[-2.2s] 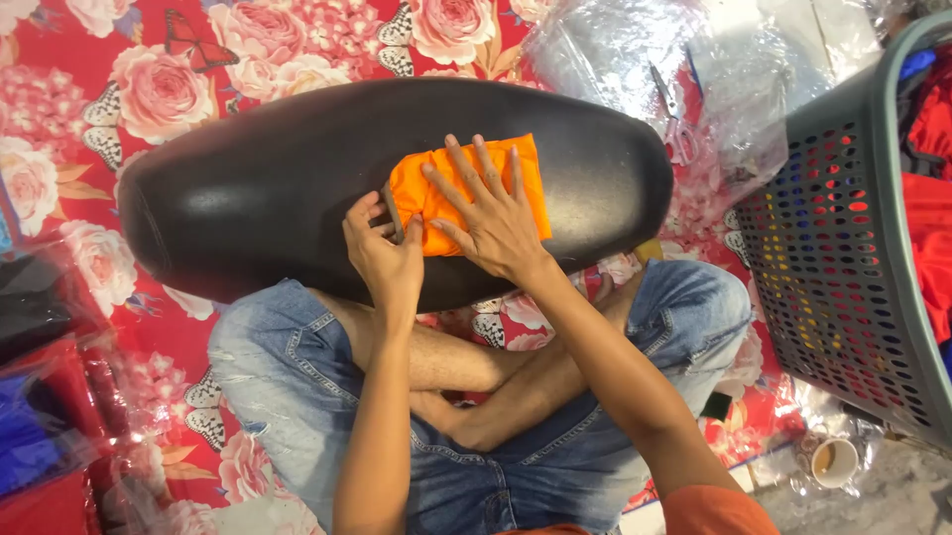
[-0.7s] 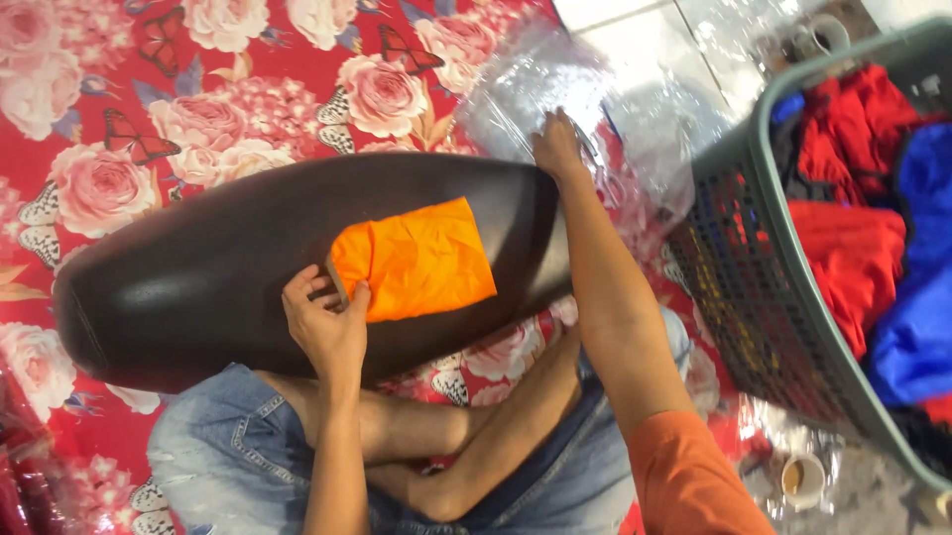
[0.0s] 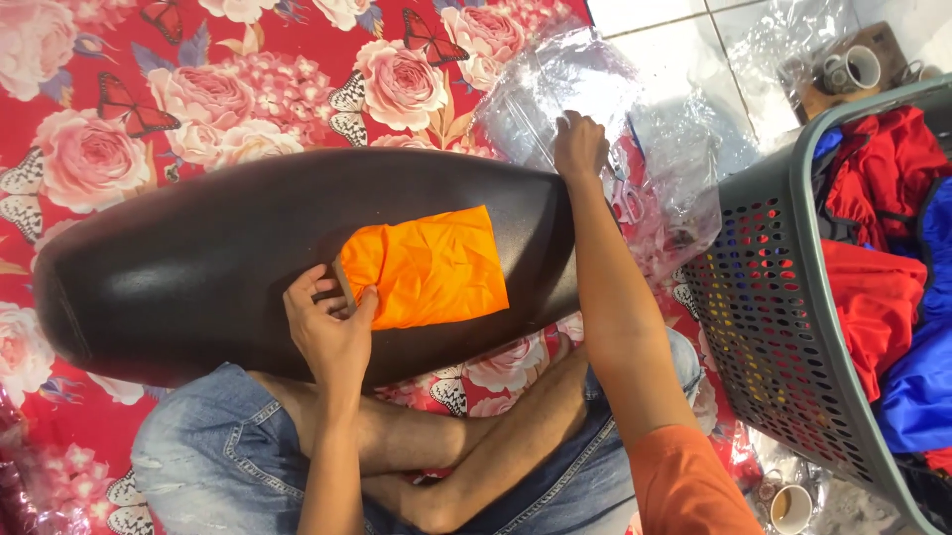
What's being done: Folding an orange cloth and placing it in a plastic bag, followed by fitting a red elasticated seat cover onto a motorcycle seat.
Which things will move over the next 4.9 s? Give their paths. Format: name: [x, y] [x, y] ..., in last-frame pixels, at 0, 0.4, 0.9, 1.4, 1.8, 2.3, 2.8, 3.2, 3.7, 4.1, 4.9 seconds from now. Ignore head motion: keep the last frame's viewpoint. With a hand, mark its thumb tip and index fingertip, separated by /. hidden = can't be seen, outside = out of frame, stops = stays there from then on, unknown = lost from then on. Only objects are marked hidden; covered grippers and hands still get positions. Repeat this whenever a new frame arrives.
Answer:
clear plastic bag: hidden [567, 105] [749, 188] [661, 316] [671, 328] [700, 306] [797, 320] [811, 324] [812, 323] [820, 321] [797, 316]
left hand: [375, 293]/[323, 271] [370, 295]/[320, 276] [468, 316]/[410, 256] [607, 310]/[591, 294] [600, 329]/[593, 309] [624, 356]/[611, 307] [831, 251]/[811, 223] [852, 263]/[834, 242] [843, 257]/[820, 239] [800, 237]/[806, 223] [820, 248]/[812, 227]
right hand: [562, 120]/[565, 118] [602, 86]/[583, 81] [770, 182]/[728, 207] [739, 301]/[738, 231] [795, 259]/[801, 217] [859, 248]/[848, 235] outside/[947, 237] [917, 288]/[918, 271] outside outside [838, 290]/[883, 250]

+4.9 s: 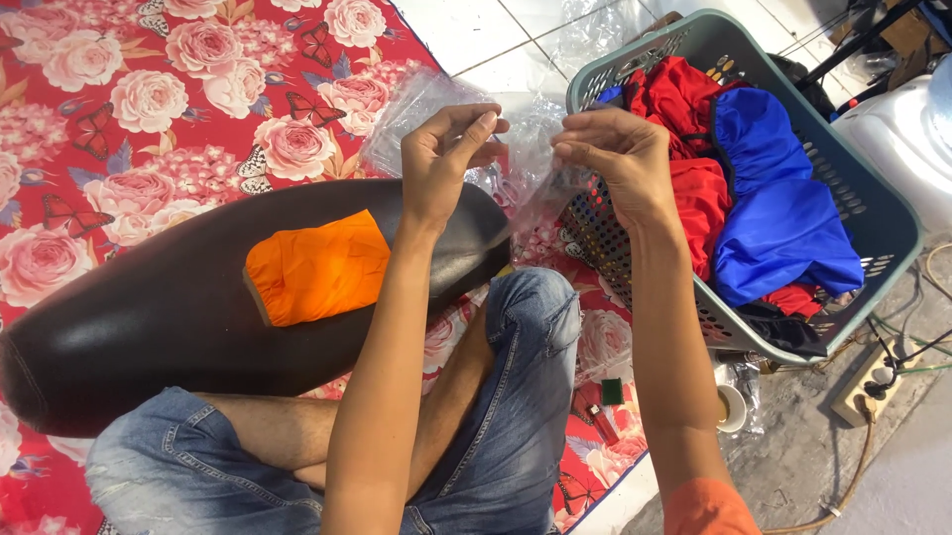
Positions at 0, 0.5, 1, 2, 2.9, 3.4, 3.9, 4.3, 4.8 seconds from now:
clear plastic bag: [528, 175] [542, 171] [542, 157] [361, 238] [173, 303] [149, 313] [131, 333] [127, 336] [130, 326]
left hand: [493, 116]/[497, 110] [483, 109]/[490, 101] [456, 95]/[464, 89] [236, 144]/[244, 138] [51, 292]/[65, 289] [128, 321]/[106, 319] [102, 335]/[85, 329] [102, 333]/[86, 329] [83, 319]/[10, 331]
right hand: [548, 151]/[563, 117] [635, 95]/[592, 95] [673, 92]/[676, 95] [452, 243]/[466, 235] [273, 384]/[280, 367] [260, 355]/[263, 347] [257, 341]/[258, 335] [249, 344]/[250, 342] [326, 287]/[341, 274]

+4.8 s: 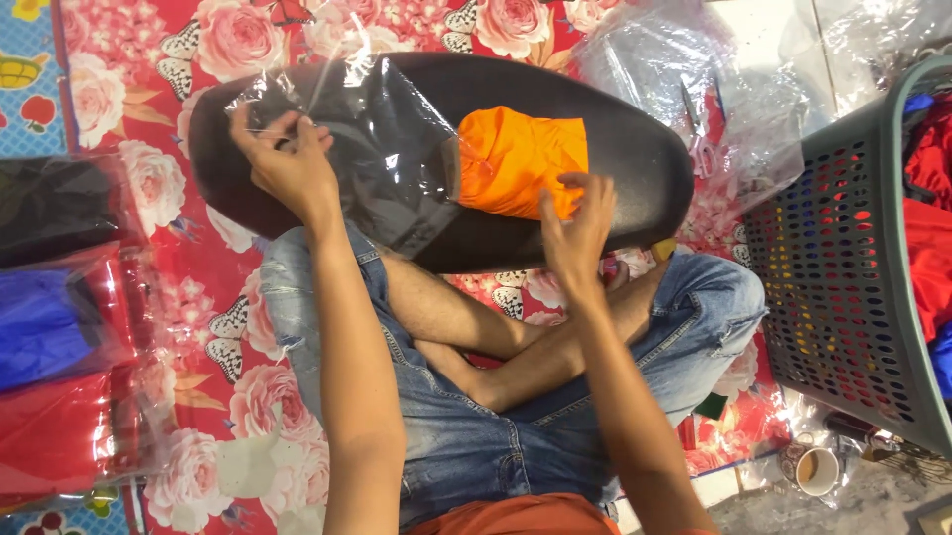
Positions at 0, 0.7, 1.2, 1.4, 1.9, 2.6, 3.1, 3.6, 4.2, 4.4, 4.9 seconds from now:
folded orange cloth: [521, 163] [521, 163] [521, 163] [521, 163] [530, 169] [568, 191] [535, 230] [523, 230] stops
clear plastic bag: [357, 149] [355, 142] [393, 142] [373, 143] stops
left hand: [302, 119]/[246, 103] [288, 115]/[175, 59] [339, 100]/[317, 69] [320, 93]/[271, 14] [304, 103]/[273, 76] [518, 166]/[520, 168] [501, 196]/[502, 181] [485, 193]/[485, 179] [492, 192]/[490, 180] [493, 192]/[490, 182] [476, 182]/[481, 189]
right hand: [546, 191]/[560, 183] [485, 227]/[488, 165] [452, 218]/[485, 158] [452, 209]/[468, 162] [471, 178]/[472, 156] [649, 183]/[635, 180] [605, 203]/[601, 224] [560, 248]/[584, 203] [562, 236]/[571, 233] [564, 236]/[572, 244] [573, 215]/[579, 220]

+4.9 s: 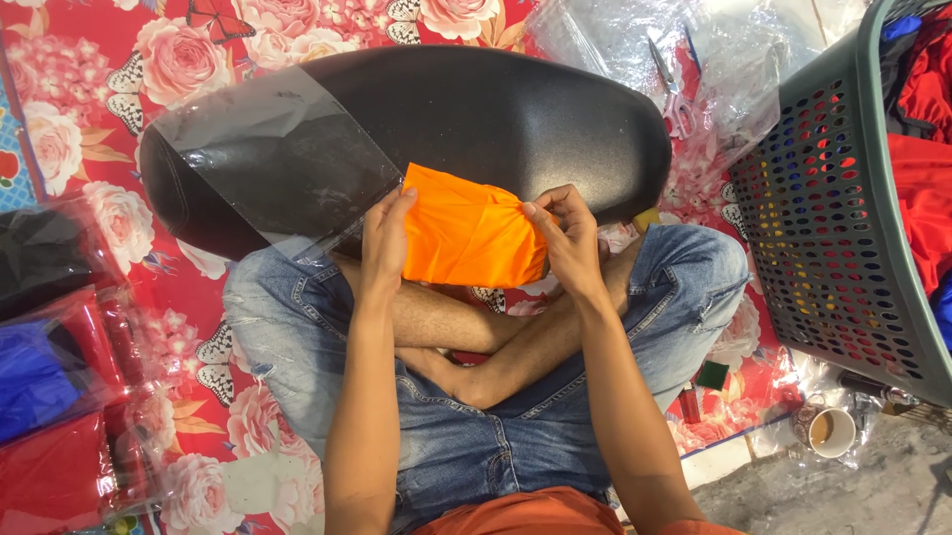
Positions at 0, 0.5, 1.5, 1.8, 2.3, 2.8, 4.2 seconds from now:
folded orange cloth: [472, 229] [470, 233] [464, 234] [452, 236] [477, 213] [487, 213] [457, 286]
clear plastic bag: [277, 158] [277, 158] [277, 158] [277, 158] [277, 158] [279, 160] [329, 153]
left hand: [418, 181]/[430, 187] [414, 184]/[420, 204] [441, 162]/[443, 172] [443, 160]/[441, 156] [379, 266]/[349, 192] [332, 216]/[330, 217] [387, 211]/[399, 194]
right hand: [524, 202]/[533, 206] [516, 209]/[522, 200] [510, 234]/[496, 233] [497, 243]/[489, 223] [504, 223]/[506, 206] [510, 221]/[508, 207] [476, 278]/[459, 261]

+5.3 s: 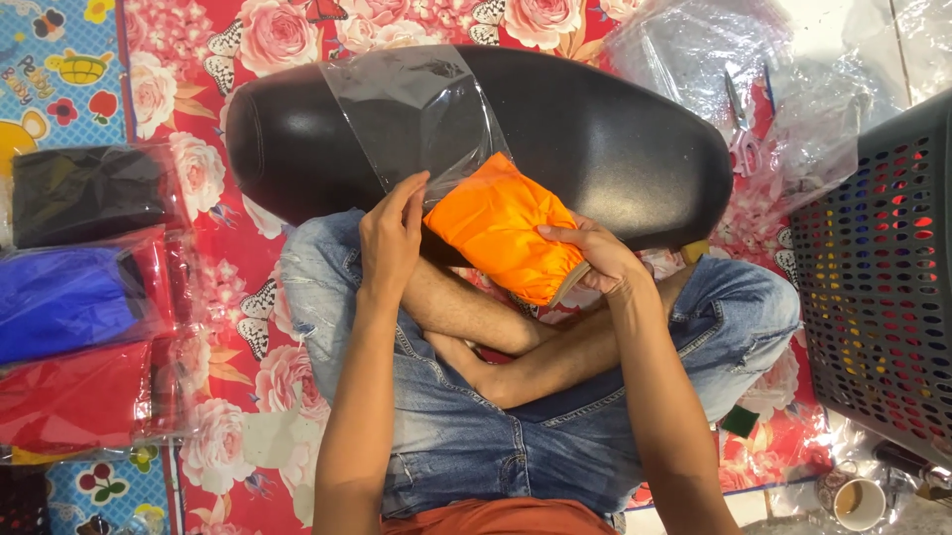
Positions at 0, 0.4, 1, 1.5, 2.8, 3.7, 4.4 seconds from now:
folded orange cloth: [506, 229] [504, 229] [502, 219] [493, 203] [475, 205] [437, 144] [427, 129]
clear plastic bag: [414, 119] [413, 117] [411, 117] [427, 120] [439, 154] [429, 149] [429, 146]
left hand: [420, 194]/[429, 173] [418, 195]/[439, 200] [423, 194]/[429, 177] [455, 207]/[460, 195] [509, 257]/[485, 243] [475, 239]/[434, 219] [461, 234]/[453, 238]
right hand: [538, 232]/[530, 214] [538, 232]/[529, 214] [528, 222]/[520, 207] [520, 213]/[517, 196] [531, 214]/[507, 214] [494, 180]/[490, 188] [485, 182]/[493, 183]

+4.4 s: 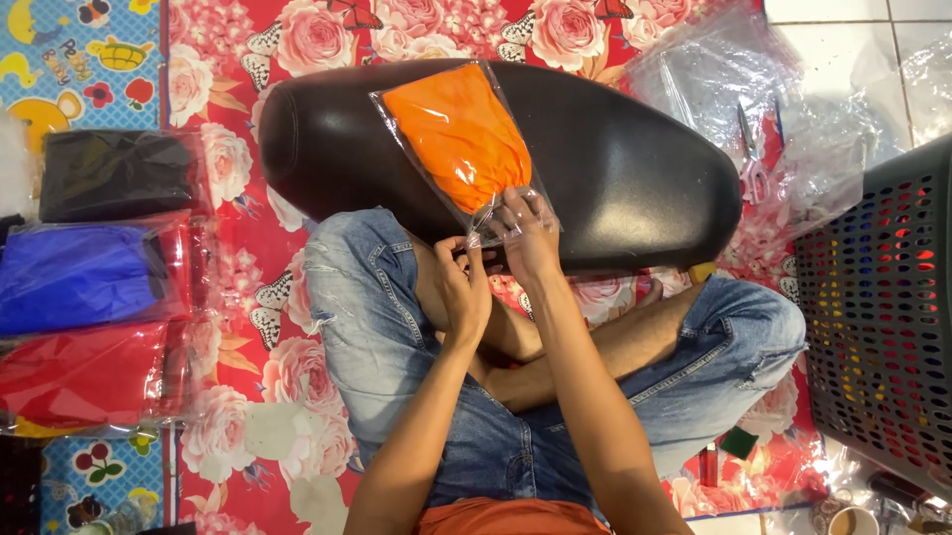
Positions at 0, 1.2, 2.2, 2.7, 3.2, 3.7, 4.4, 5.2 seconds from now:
folded orange cloth: [457, 137] [461, 138] [535, 138] [540, 139] [536, 135] [534, 136] [534, 125] [529, 128]
clear plastic bag: [461, 152] [466, 156] [533, 157] stops
left hand: [481, 239]/[473, 243] [453, 203]/[428, 213] [527, 210]/[485, 187] [523, 258]/[484, 178] [527, 212]/[503, 184] [510, 237]/[485, 203] [588, 193]/[607, 149] [584, 204]/[595, 157]
right hand: [508, 191]/[514, 193] [593, 175]/[598, 169] [559, 202]/[588, 188] [590, 243]/[610, 189] [566, 209]/[583, 178] [562, 206]/[574, 190] [572, 251]/[603, 178] [575, 209]/[581, 184]

